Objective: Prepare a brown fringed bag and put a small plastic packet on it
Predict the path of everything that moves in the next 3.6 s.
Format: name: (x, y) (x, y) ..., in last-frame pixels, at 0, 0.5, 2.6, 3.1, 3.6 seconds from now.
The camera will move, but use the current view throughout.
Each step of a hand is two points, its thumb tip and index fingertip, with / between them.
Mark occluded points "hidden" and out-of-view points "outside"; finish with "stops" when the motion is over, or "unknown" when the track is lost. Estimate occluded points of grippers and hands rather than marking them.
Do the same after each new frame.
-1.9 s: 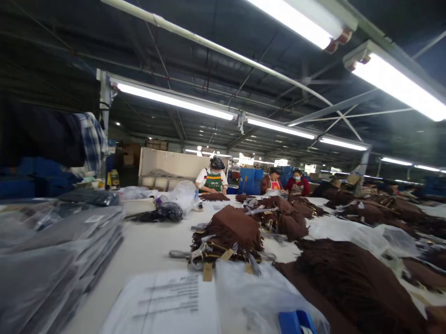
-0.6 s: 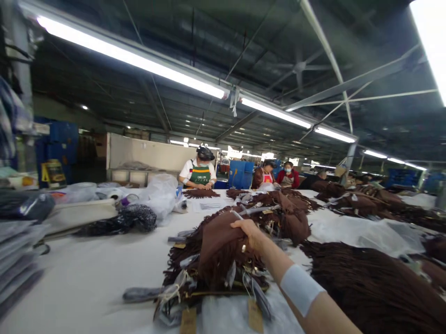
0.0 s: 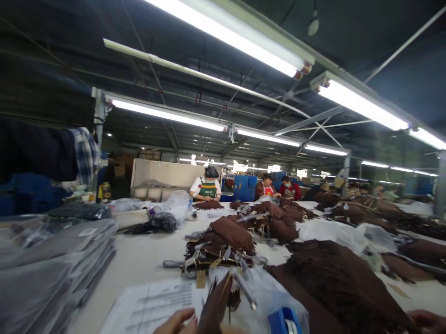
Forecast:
brown fringed bag: (217, 304) outside outside outside outside

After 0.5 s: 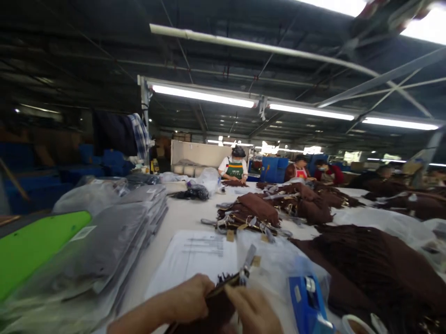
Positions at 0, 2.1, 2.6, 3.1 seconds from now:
brown fringed bag: (217, 308) (238, 287) (238, 301) (237, 295)
left hand: (219, 321)/(213, 320) (239, 290)/(241, 270) (206, 291)/(205, 283) (189, 279)/(191, 273)

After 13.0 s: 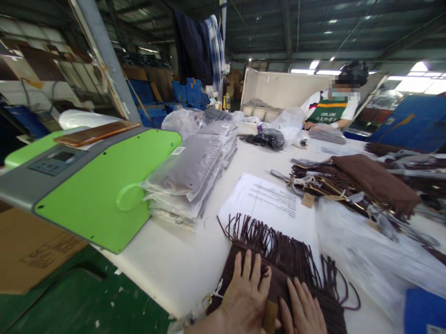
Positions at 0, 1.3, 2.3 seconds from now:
brown fringed bag: (277, 289) (284, 302) (291, 261)
left hand: (280, 325)/(271, 270) (240, 246)/(234, 247) (266, 234)/(274, 256)

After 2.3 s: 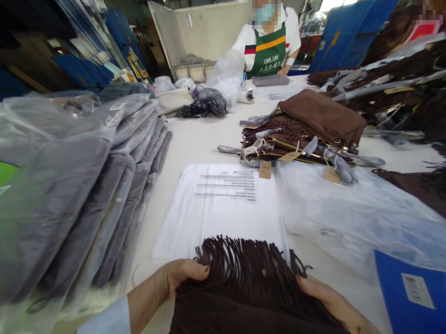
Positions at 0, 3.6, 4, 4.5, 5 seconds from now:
brown fringed bag: (247, 306) outside stops
left hand: (207, 273)/(231, 287) outside outside outside outside
right hand: (294, 280)/(268, 271) outside outside outside outside/(258, 321)

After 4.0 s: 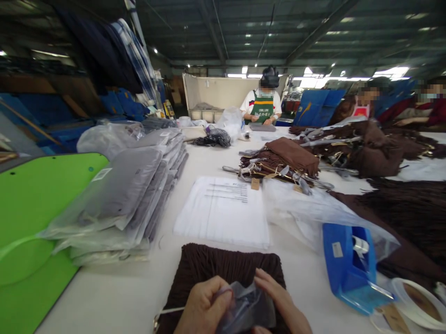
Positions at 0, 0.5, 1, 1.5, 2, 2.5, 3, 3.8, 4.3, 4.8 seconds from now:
brown fringed bag: (226, 289) (226, 289) (226, 289) (226, 289) (230, 293) (231, 296) (230, 295) (229, 287) (226, 273) (226, 273)
small clear plastic packet: (245, 308) (230, 298) (242, 286) (237, 284) (226, 284) (223, 279) (221, 275) (235, 283) (235, 278) (235, 278)
left hand: (232, 291)/(229, 310) (209, 275)/(204, 289) (222, 285)/(232, 268) (227, 307)/(231, 280) (229, 322)/(234, 271) outside outside (206, 329)/(231, 306) (213, 230)/(213, 223) (215, 236)/(213, 222)
right hand: (258, 321)/(257, 280) (252, 291)/(247, 272) (253, 274)/(245, 259) (249, 276)/(241, 259) (235, 292)/(229, 270) (237, 295)/(228, 277) (236, 295)/(228, 275) (251, 281)/(251, 262) (237, 230)/(238, 227) (237, 224)/(240, 226)

